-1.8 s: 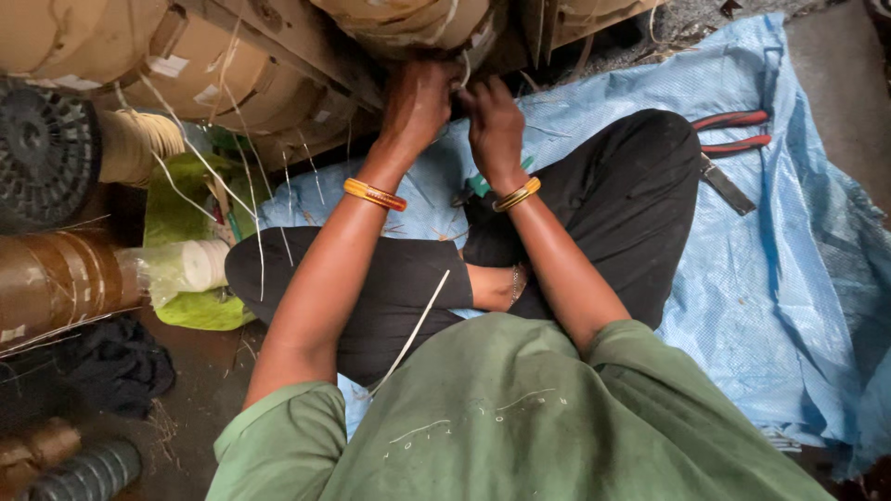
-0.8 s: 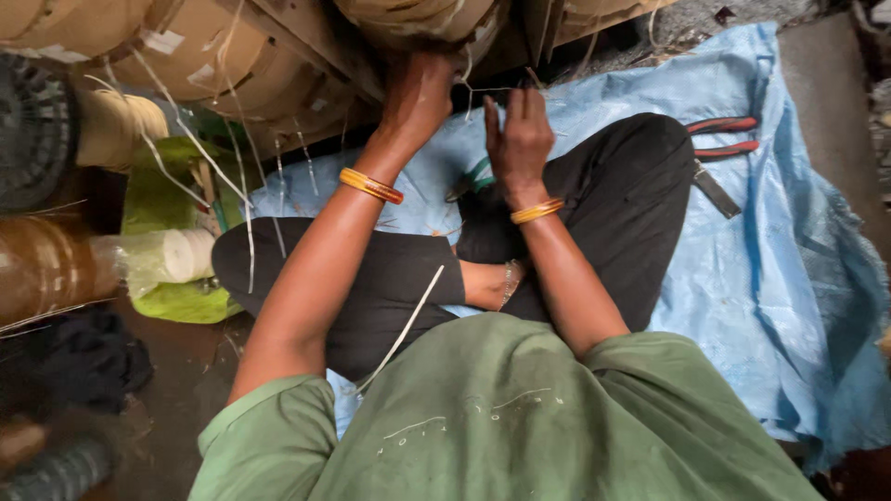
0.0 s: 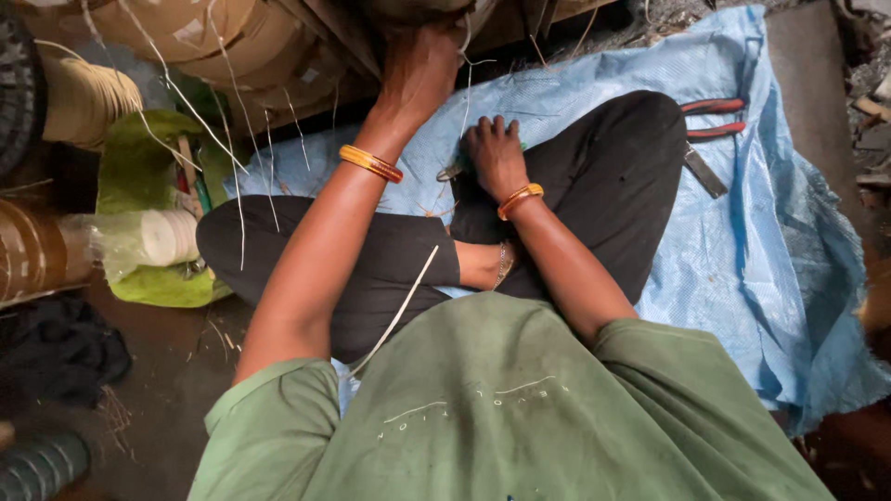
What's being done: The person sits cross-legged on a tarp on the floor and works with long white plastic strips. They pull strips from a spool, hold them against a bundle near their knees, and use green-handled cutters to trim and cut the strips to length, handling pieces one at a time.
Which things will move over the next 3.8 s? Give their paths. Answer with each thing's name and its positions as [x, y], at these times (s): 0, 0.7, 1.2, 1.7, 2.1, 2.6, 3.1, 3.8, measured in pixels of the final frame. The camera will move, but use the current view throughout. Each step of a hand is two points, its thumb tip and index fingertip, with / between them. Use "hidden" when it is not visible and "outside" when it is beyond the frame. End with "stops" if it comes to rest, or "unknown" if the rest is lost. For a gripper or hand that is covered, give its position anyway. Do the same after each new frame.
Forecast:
green-handled cutters: [461, 166] [497, 171] [518, 213] [528, 171] [519, 138] [518, 113] [531, 123] [545, 88]
thin twisted coil wire: [469, 67] [527, 99] [515, 120] [544, 125] [536, 92] hidden hidden hidden
left hand: [460, 42]/[464, 25] [514, 89]/[522, 77] [488, 134]/[508, 93] [521, 132]/[539, 100] [515, 99]/[529, 68] [505, 73]/[520, 40] [514, 51]/[517, 47] [503, 137]/[493, 134]
right hand: [476, 147]/[472, 122] [487, 183]/[475, 174] [511, 233]/[493, 217] [511, 184]/[497, 184] [504, 146]/[493, 147] [498, 112]/[498, 128] [514, 116]/[511, 126] [542, 104]/[551, 90]

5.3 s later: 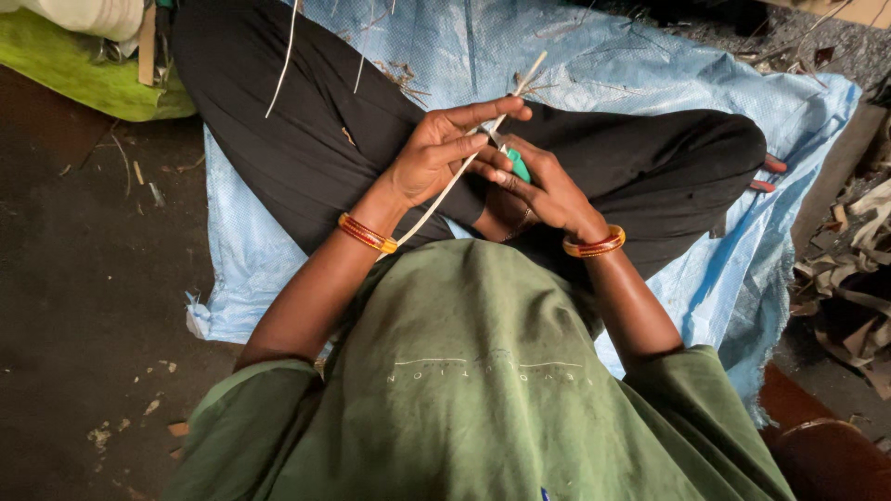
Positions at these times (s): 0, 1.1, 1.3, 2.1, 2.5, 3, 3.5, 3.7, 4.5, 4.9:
green-handled cutters: [512, 160] [469, 224] [469, 228] [552, 87] [537, 60] stops
long white plastic strip: [466, 164] [473, 177] [478, 178] [455, 218] [564, 295] [390, 239] stops
small brown paper piece: hidden hidden hidden hidden hidden hidden [544, 39] outside outside outside
left hand: [484, 141]/[513, 103] [498, 146]/[523, 93] [503, 147]/[527, 99] [459, 163]/[469, 164] [529, 303]/[556, 302] [423, 79]/[440, 55] [442, 132]/[463, 126] outside outside outside
right hand: [492, 179]/[493, 154] [489, 231]/[472, 192] [477, 238]/[480, 211] [567, 85]/[574, 67] [478, 90]/[478, 58] [461, 84]/[452, 72] [531, 87]/[565, 55] outside outside outside

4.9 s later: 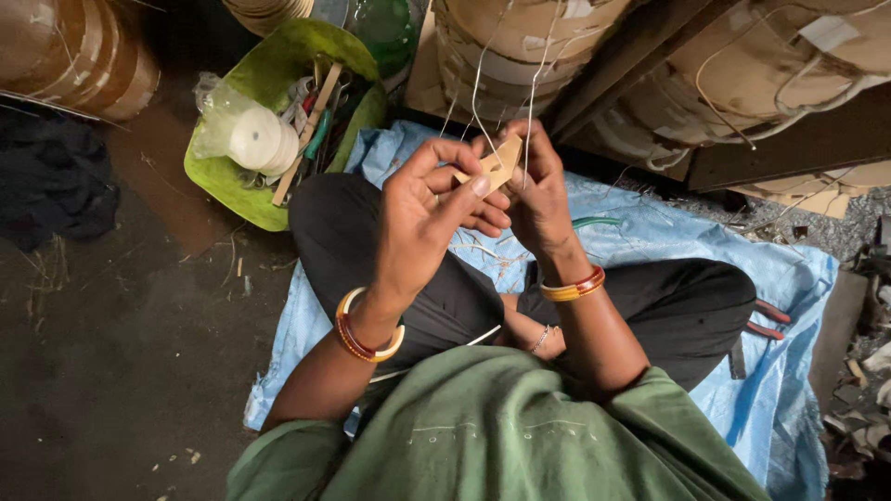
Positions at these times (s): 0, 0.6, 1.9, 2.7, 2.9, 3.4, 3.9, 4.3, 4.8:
small brown paper piece: [494, 166] [469, 159] [460, 153] [451, 117] [445, 81] [459, 34] [464, 32] [462, 22] [470, 19]
thin white coil wire: [476, 111] [450, 94] [437, 84] [463, 124] [460, 112] [458, 112] [458, 107] [448, 104] [451, 104]
left hand: [484, 182]/[479, 163] [460, 133]/[456, 132] [438, 114]/[426, 122] [442, 96]/[433, 81] [431, 51]/[432, 38] [441, 22]/outside [441, 10]/outside [437, 10]/outside outside
right hand: [513, 174]/[502, 140] [492, 148]/[458, 141] [482, 139]/[452, 161] [469, 113]/[436, 114] [469, 81]/[439, 72] [484, 51]/[469, 16] [491, 43]/[475, 11] [480, 38]/[480, 1] [485, 32]/[495, 11]

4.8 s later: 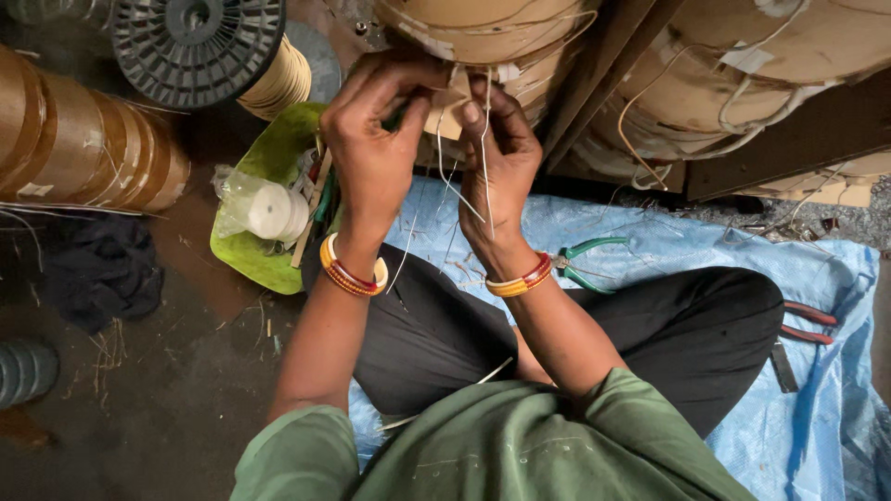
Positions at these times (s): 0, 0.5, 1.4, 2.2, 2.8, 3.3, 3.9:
small brown paper piece: [448, 104] [444, 105] [451, 89] [467, 81] [477, 80] stops
thin white coil wire: [444, 175] [439, 176] [445, 176] [467, 173] [470, 171] [455, 167] [457, 169]
left hand: [421, 94]/[427, 72] [424, 86]/[423, 67] [431, 74]/[431, 59] [440, 70]/[448, 57] [454, 73]/[454, 57] [449, 79]/[459, 50] [454, 80]/[459, 48]
right hand: [465, 110]/[474, 88] [462, 112]/[472, 92] [467, 103]/[468, 89] [477, 87]/[465, 98] [476, 93]/[469, 96] [483, 89]/[479, 76] [476, 93]/[469, 94]

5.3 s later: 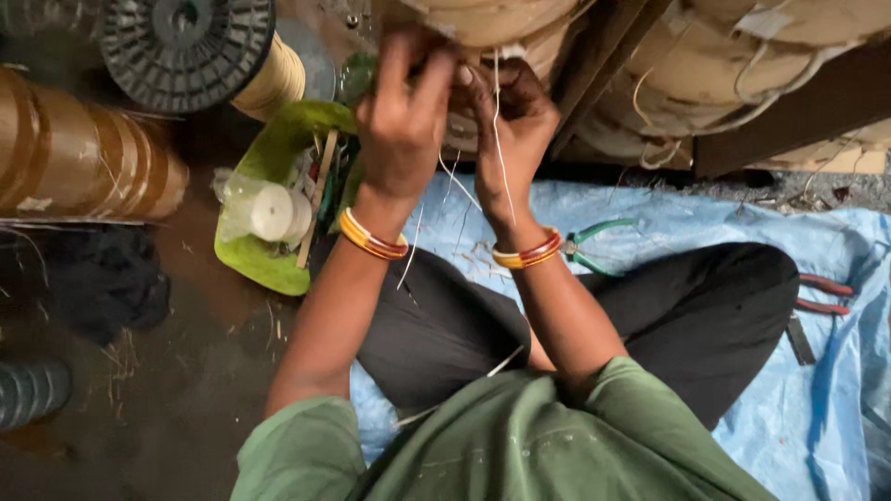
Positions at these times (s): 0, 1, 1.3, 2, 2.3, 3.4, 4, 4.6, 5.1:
short white plastic sleeve: hidden hidden [515, 231] [478, 227] [469, 230] [455, 185] [446, 146] [428, 123] [422, 116]
thin white coil wire: [451, 174] [443, 154] [440, 148] [447, 179] [448, 177] [444, 131] [443, 91] [442, 201] [439, 210]
left hand: [441, 71]/[450, 44] [479, 318]/[479, 320] [372, 97]/[375, 96] [447, 141]/[454, 103] [450, 139]/[457, 100] [442, 125]/[447, 104] [458, 103]/[454, 92] [428, 102]/[435, 85] [410, 75]/[430, 79]
right hand: [466, 76]/[468, 77] [535, 259]/[529, 251] [516, 236]/[513, 228] [472, 218]/[468, 193] [461, 227]/[457, 201] [451, 160]/[461, 136] [440, 164]/[446, 152] [441, 157]/[430, 160] [427, 177]/[420, 175]

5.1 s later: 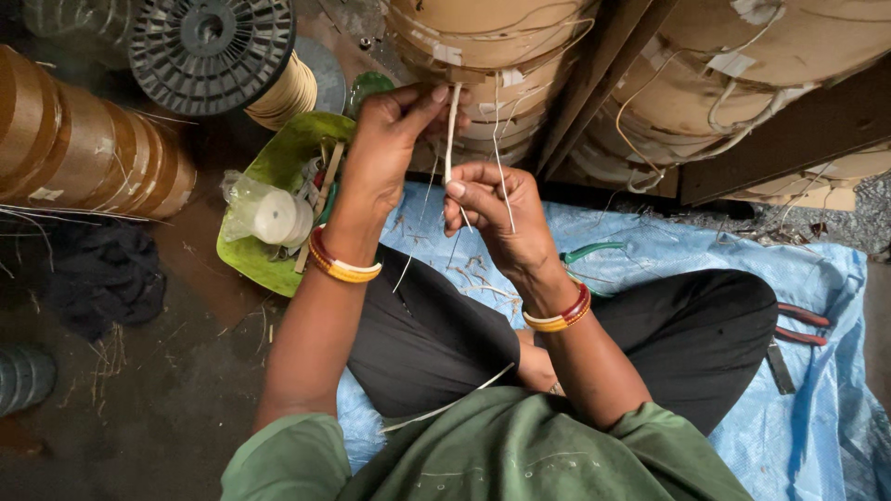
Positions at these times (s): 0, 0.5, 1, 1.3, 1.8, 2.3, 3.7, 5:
thin white coil wire: [464, 216] [460, 217] [455, 216] [437, 174] [444, 164] [451, 156] hidden hidden
left hand: [444, 96]/[460, 101] [438, 108]/[466, 123] [443, 114]/[449, 119] [450, 99]/[456, 104] [458, 87]/[467, 93] [460, 92]/[470, 95] unknown
right hand: [453, 186]/[445, 184] [450, 181]/[438, 184] [444, 188]/[440, 192] [441, 186]/[437, 193] [444, 195]/[441, 202] [445, 196]/[443, 204] [544, 251]/[541, 246] [487, 247]/[477, 206]

